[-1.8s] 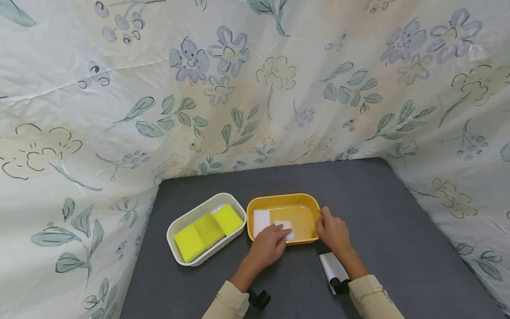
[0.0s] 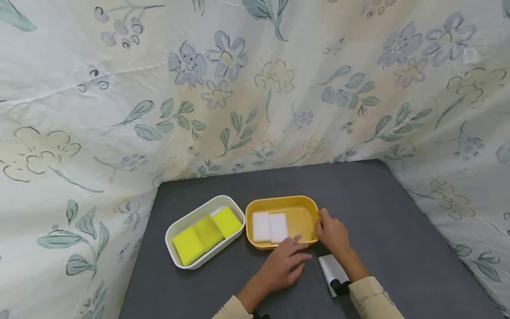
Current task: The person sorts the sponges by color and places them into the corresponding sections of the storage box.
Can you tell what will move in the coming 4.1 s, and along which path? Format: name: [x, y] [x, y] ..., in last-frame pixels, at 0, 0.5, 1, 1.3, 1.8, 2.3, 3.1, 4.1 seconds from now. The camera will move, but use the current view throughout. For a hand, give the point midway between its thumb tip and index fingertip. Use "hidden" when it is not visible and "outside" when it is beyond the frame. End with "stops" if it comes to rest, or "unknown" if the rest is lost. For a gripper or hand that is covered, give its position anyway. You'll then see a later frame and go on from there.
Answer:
white sponge: [332, 273] [332, 273] [334, 273] [327, 277] [313, 279] [311, 254] [304, 222] [295, 222]
left hand: [310, 262] [339, 285] [341, 283] [331, 287] [317, 289] [315, 262] [305, 232] [294, 228]

